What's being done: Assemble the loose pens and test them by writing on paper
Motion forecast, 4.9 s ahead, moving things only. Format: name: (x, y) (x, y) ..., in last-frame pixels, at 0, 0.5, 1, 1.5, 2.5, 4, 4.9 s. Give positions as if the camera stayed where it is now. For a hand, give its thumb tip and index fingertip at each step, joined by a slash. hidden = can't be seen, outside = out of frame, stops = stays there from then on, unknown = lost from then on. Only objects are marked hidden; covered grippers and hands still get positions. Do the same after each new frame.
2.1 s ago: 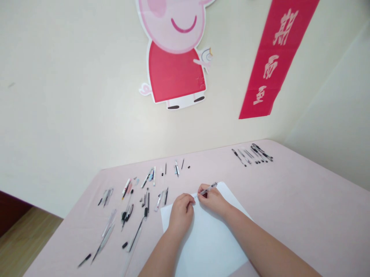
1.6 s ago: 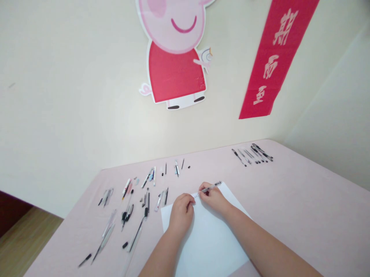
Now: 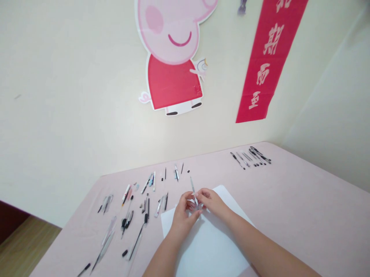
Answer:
clear pen with dark grey end: (194, 192) (193, 191) (192, 189) (200, 181) (234, 160) stops
left hand: (199, 211)/(193, 194) (200, 212)/(197, 196) (199, 212)/(200, 199) (202, 215)/(198, 193) (199, 214)/(199, 197) (194, 206)/(197, 201) (194, 205)/(198, 201)
right hand: (195, 194)/(196, 200) (194, 200)/(191, 199) (193, 205)/(191, 203) (202, 192)/(199, 186) (235, 166)/(236, 166) (188, 175)/(185, 175) (185, 178)/(183, 178)

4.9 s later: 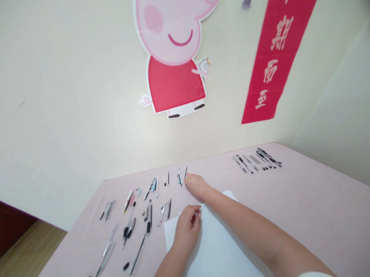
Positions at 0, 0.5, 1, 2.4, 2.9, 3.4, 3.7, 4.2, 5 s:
transparent pen barrel: (183, 176) (183, 177) (187, 188) (179, 202) (180, 203) (178, 203) stops
thin black ink refill: (186, 172) (186, 172) (186, 172) (186, 172) (189, 173) (193, 191) (196, 202) (199, 206) (196, 204)
right hand: (189, 183)/(187, 184) (188, 187)/(188, 187) (188, 204)/(190, 204) unknown

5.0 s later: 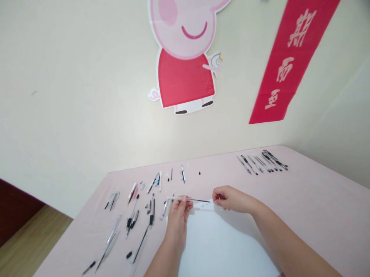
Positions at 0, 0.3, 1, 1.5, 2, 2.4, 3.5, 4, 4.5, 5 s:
transparent pen barrel: (180, 198) (187, 200) (189, 201) (192, 202) (184, 199) stops
thin black ink refill: (199, 200) (191, 201) (186, 200) (187, 199) (180, 200) stops
small black pen end cap: (199, 173) (199, 173) (199, 173) (199, 173) (199, 173) (199, 173) (202, 193) stops
left hand: (187, 197)/(187, 198) (191, 199)/(191, 198) (193, 200)/(193, 199) (194, 201)/(194, 200) (188, 199)/(188, 196) stops
right hand: (218, 202)/(216, 204) (208, 205)/(204, 200) (207, 207)/(202, 202) (207, 208)/(202, 206) (204, 191)/(205, 192) (202, 177)/(202, 174) (203, 197)/(202, 194) (202, 197)/(200, 195) stops

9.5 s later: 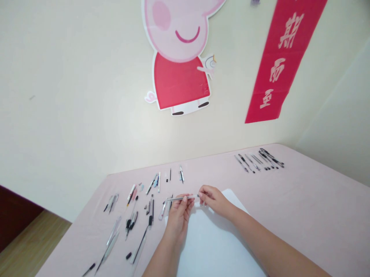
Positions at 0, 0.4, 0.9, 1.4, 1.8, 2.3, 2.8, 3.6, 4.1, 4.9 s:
right hand: (198, 194)/(201, 200) (198, 194)/(200, 198) (199, 192)/(200, 200) (198, 193)/(201, 200) (199, 192)/(201, 200) (199, 193)/(201, 200) (199, 192)/(203, 202) (199, 192)/(203, 202) (199, 191)/(202, 201) (197, 197)/(194, 192)

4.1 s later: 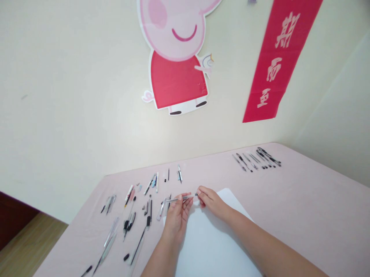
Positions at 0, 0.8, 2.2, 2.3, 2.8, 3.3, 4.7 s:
transparent pen barrel: (182, 199) (183, 198) (205, 198) (205, 199) (203, 200) (204, 199) (206, 198)
small black pen end cap: (197, 194) (196, 196) (216, 191) (215, 193) (213, 193) (212, 192) (216, 191)
left hand: (184, 195)/(186, 194) (182, 195)/(186, 194) (186, 211)/(192, 211) stops
right hand: (197, 191)/(200, 200) (195, 197)/(192, 192) (198, 205)/(197, 206) (198, 205)/(196, 207) (199, 206)/(197, 207) (199, 206)/(197, 207) (199, 203)/(197, 204)

